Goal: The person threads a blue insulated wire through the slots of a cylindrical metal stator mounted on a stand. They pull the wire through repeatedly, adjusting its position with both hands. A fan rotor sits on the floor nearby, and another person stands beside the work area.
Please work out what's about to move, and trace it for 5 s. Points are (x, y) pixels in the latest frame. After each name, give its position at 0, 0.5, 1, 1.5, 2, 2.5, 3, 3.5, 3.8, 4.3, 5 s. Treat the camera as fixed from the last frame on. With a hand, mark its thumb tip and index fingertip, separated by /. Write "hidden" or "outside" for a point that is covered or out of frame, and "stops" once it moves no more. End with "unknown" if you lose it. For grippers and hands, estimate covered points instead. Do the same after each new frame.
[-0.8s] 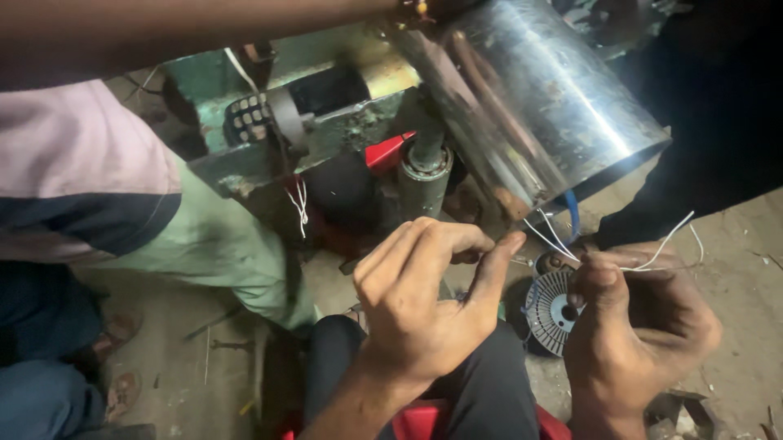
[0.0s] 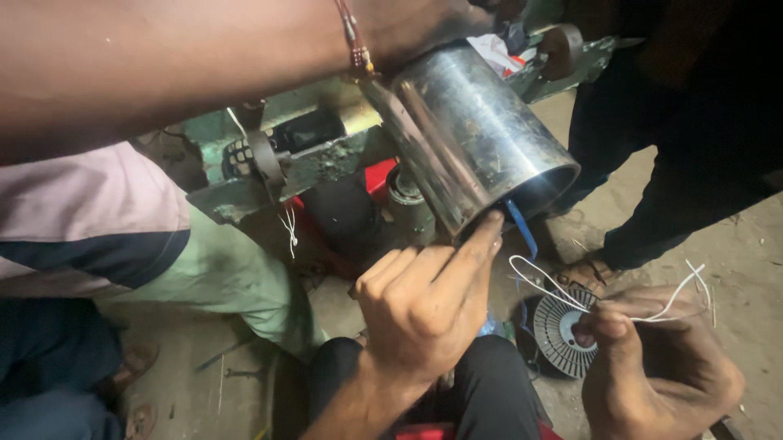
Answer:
blue insulated wire: (521, 229) (515, 216) (515, 230) (497, 236) (485, 258) (499, 265) (549, 246) (524, 222) (532, 220) (510, 284) (499, 270)
white string loop: (606, 312) (565, 225) (552, 246) (533, 252) (501, 283) (534, 302) (550, 261) (538, 254) (546, 255) (512, 298) (694, 324)
left hand: (486, 243)/(497, 212) (499, 251)/(508, 236) (535, 288)/(550, 271) (503, 305)/(512, 292) (485, 263)/(490, 251) (529, 352)/(553, 333) (490, 252)/(477, 246) (473, 195)/(465, 203) (472, 186)/(466, 194) (504, 282)/(507, 239) (492, 282)/(497, 259)
right hand: (606, 301)/(608, 314) (562, 234)/(547, 226) (537, 269)/(526, 251) (514, 259)/(504, 261) (493, 277)/(484, 274) (493, 298)/(528, 265) (523, 252)/(509, 247) (521, 246)/(506, 259) (529, 251)/(509, 264) (500, 296)/(492, 277) (688, 315)/(665, 304)

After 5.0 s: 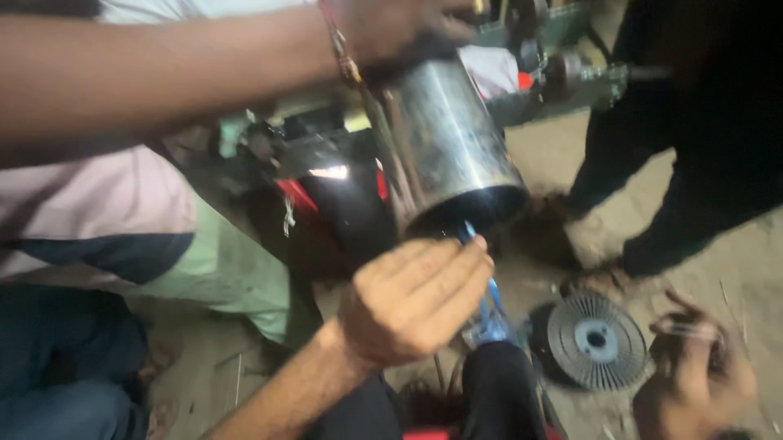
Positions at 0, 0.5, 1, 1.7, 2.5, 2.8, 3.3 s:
blue insulated wire: (485, 269) (478, 268) (469, 232) (501, 252) (447, 287) (449, 287) (449, 304)
left hand: (473, 278)/(477, 256) (474, 273)/(478, 264) (457, 261)/(466, 253) (464, 267)/(477, 239) (419, 254)/(455, 219) (421, 243)/(459, 220) (444, 261)/(459, 247)
right hand: (687, 322)/(665, 311) (591, 332)/(599, 321) (569, 285)/(566, 278) (537, 284)/(517, 297) (485, 291)/(461, 316) (479, 289)/(464, 315) (512, 236)/(500, 276)

